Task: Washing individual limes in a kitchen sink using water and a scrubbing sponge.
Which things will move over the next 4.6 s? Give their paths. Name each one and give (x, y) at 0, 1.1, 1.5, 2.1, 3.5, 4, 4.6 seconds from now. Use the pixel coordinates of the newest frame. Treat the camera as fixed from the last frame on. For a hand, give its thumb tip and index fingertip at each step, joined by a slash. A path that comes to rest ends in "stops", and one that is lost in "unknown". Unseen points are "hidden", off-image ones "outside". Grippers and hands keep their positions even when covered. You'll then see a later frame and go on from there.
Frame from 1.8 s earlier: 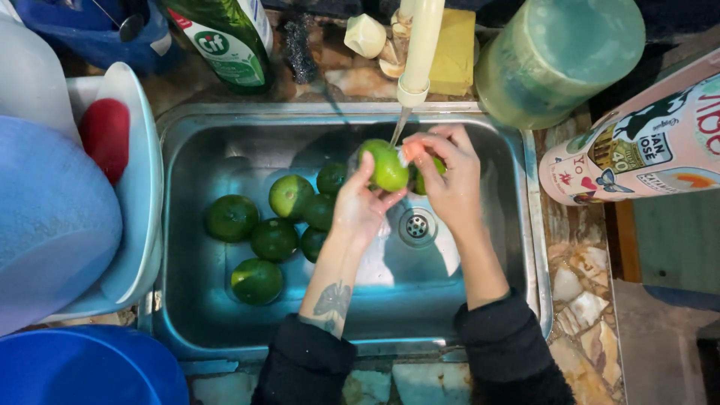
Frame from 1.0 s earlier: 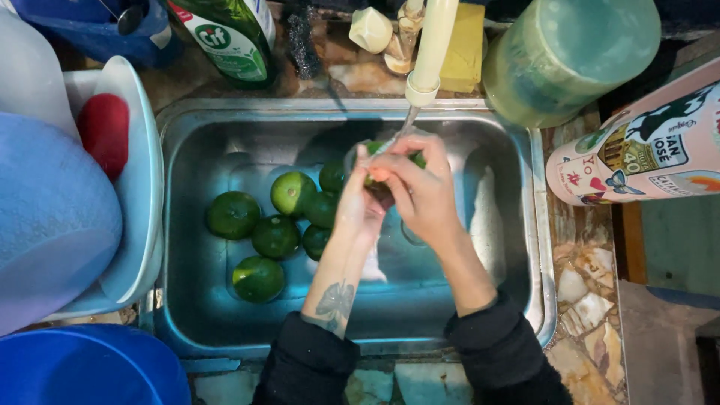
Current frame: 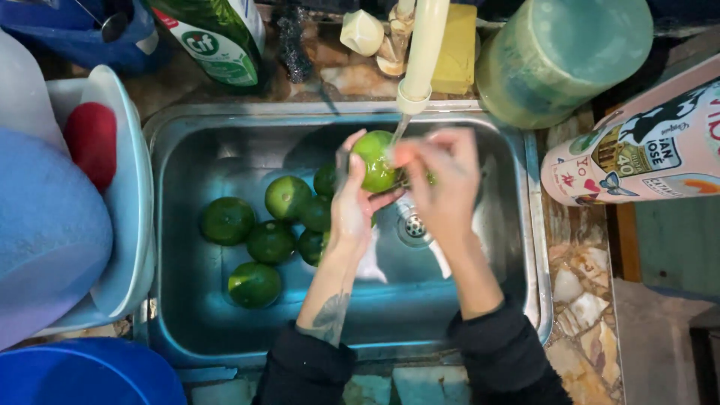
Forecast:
green lime: (376, 161) (357, 154) (365, 159) (365, 161) (369, 167) (377, 175) (384, 179)
small orange scrub brush with white bristles: (399, 155) (385, 166) (394, 162) (391, 166) (392, 150) (370, 170) (392, 158)
left hand: (354, 154)/(366, 133) (330, 154)/(359, 143) (337, 156)/(362, 146) (334, 158)/(344, 141) (329, 153)/(371, 141) (354, 163)/(381, 156) (394, 174)/(392, 144)
right hand: (400, 162)/(398, 150) (389, 172)/(383, 160) (405, 164)/(400, 149) (402, 169)/(397, 153) (403, 155)/(401, 138) (390, 173)/(387, 160) (406, 157)/(405, 144)

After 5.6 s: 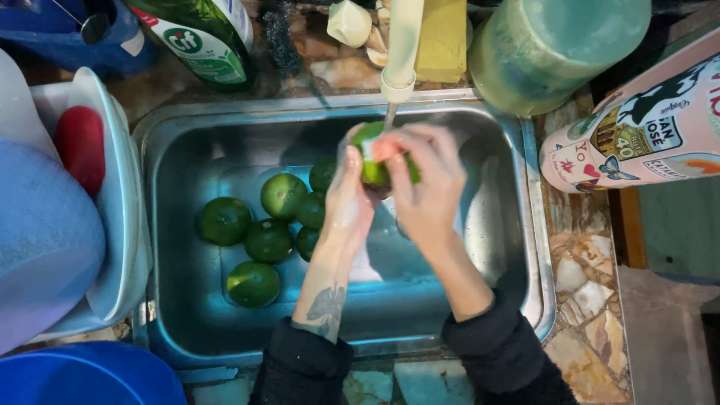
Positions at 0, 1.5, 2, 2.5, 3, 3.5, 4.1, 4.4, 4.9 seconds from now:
green lime: (374, 154) (362, 154) (367, 156) (354, 154) (372, 163) (381, 166) (369, 154) (380, 167) (362, 156)
small orange scrub brush with white bristles: (380, 149) (379, 165) (395, 150) (382, 162) (384, 150) (400, 150) (410, 154) (404, 150) (396, 158)
left hand: (341, 148)/(362, 125) (348, 149)/(356, 133) (335, 148)/(363, 142) (320, 151)/(356, 138) (342, 156)/(372, 151) (353, 156)/(384, 144) (370, 162)/(359, 135) (411, 190)/(382, 138) (388, 177)/(353, 133)
right hand: (389, 151)/(389, 141) (380, 174)/(380, 164) (399, 152)/(400, 140) (383, 172)/(382, 159) (393, 150)/(396, 137) (409, 151)/(411, 137) (413, 159)/(413, 147) (418, 146)/(419, 135) (401, 160)/(402, 152)

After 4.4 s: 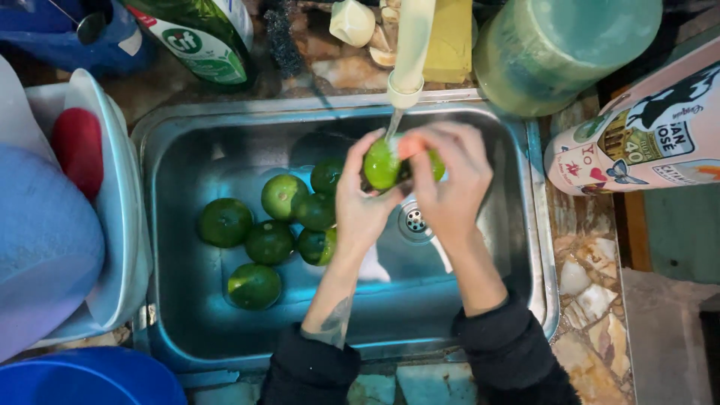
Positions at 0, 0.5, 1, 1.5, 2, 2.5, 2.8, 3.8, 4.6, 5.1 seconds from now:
green lime: (381, 163) (362, 152) (387, 165) (372, 164) (382, 182) (388, 165) (383, 169) (375, 167) (394, 180) (400, 183)
small orange scrub brush with white bristles: (406, 146) (398, 155) (419, 142) (403, 151) (389, 171) (425, 142) (415, 144) (397, 149) (395, 147) (390, 153)
left hand: (413, 186)/(383, 133) (389, 174)/(353, 129) (392, 184)/(377, 138) (379, 179)/(365, 136) (378, 185)/(354, 125) (380, 187)/(357, 119) (362, 162)/(369, 137) (340, 152)/(373, 144) (371, 153)/(395, 151) (385, 156)/(403, 147)
right hand: (421, 142)/(421, 132) (402, 157)/(404, 149) (424, 140)/(427, 134) (405, 156)/(405, 146) (407, 162)/(406, 148) (431, 144)/(431, 137) (424, 139)/(417, 141) (404, 147)/(399, 141) (400, 160)/(395, 147) (408, 152)/(402, 141)

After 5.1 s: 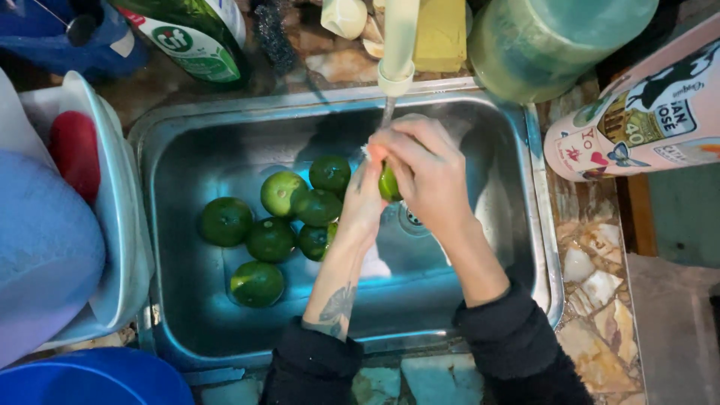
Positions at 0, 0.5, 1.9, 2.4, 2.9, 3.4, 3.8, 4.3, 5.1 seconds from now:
green lime: (390, 180) (362, 158) (355, 239) outside outside stops
green lime: (373, 182) (373, 182) (373, 182) (373, 182) (373, 182) (365, 161) (345, 149) (344, 146) (350, 145)
small orange scrub brush with white bristles: (375, 151) (360, 166) (410, 201) (391, 238) (406, 168) (399, 119) (361, 121) (358, 122) (396, 116)
left hand: (374, 154)/(392, 144) (339, 150)/(368, 146) (351, 238)/(354, 205) outside outside (376, 188)/(355, 140) (372, 173)/(332, 110) (354, 162)/(334, 112) (377, 170)/(332, 110)
right hand: (393, 149)/(386, 138) (370, 166)/(365, 154) (421, 184)/(406, 188) (390, 225)/(378, 232) (405, 166)/(401, 170) (408, 115)/(404, 107) (371, 119)/(372, 104) (363, 126)/(361, 110) (403, 119)/(396, 104)

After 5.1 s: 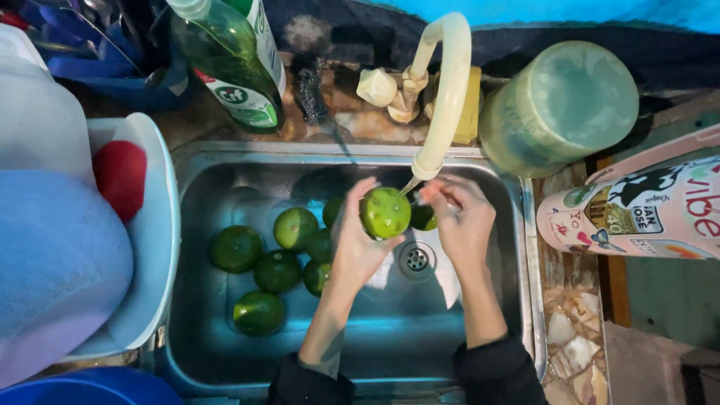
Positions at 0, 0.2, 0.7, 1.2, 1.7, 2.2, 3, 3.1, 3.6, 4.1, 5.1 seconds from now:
green lime: (385, 213) (385, 212) (391, 213) (382, 204) (389, 207) (357, 192) (403, 200) (415, 209) (400, 197) (394, 194) (406, 199)
small orange scrub brush with white bristles: (426, 195) (403, 199) (417, 195) (397, 214) (400, 208) (542, 185) (441, 184) (441, 179) (431, 196) (413, 205) (436, 196)
left hand: (403, 237)/(377, 182) (397, 225)/(385, 183) (396, 223)/(390, 183) (397, 218)/(379, 175) (415, 230)/(384, 184) (382, 213)/(359, 171) (374, 179)/(407, 176) (389, 185)/(416, 177) (369, 180)/(390, 166) (364, 182)/(398, 177) (379, 181)/(412, 181)
right hand: (432, 198)/(428, 185) (414, 199)/(418, 189) (420, 199)/(423, 186) (410, 211)/(412, 192) (418, 204)/(424, 188) (551, 178)/(554, 165) (449, 185)/(451, 175) (449, 179)/(449, 172) (434, 199)/(437, 184) (432, 204)/(433, 186) (437, 201)/(441, 186)

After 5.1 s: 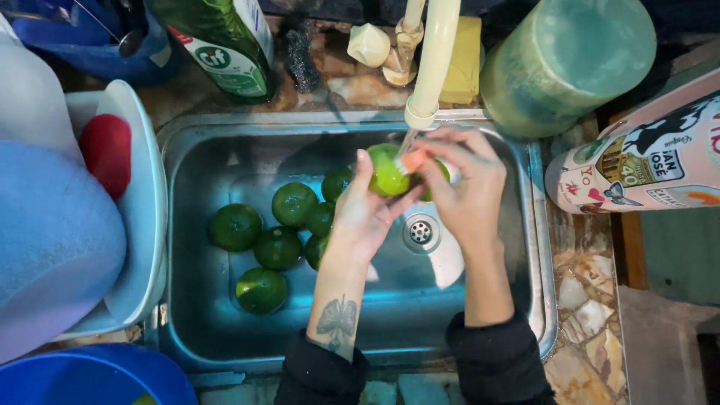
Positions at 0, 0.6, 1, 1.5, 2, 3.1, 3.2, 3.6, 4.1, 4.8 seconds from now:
green lime: (387, 170) (393, 171) (388, 182) (395, 170) (380, 160) (386, 162) (384, 163) (382, 159) (379, 156) (384, 149)
small orange scrub brush with white bristles: (411, 161) (403, 161) (379, 174) (420, 145) (407, 152) (417, 149) (404, 153) (420, 148) (414, 144) (398, 165)
left hand: (358, 154)/(394, 152) (411, 179)/(400, 138) (416, 189)/(405, 146) (412, 208)/(388, 129) (351, 145)/(383, 140) (405, 182)/(385, 132) (409, 186)/(390, 135) (402, 181)/(381, 131) (398, 179)/(378, 130) (371, 146)/(372, 131)
right hand: (413, 166)/(414, 150) (414, 158)/(418, 139) (393, 172)/(392, 154) (427, 148)/(430, 130) (424, 150)/(423, 142) (431, 149)/(436, 128) (415, 156)/(419, 135) (427, 151)/(432, 132) (423, 147)/(427, 129) (417, 150)/(421, 138)

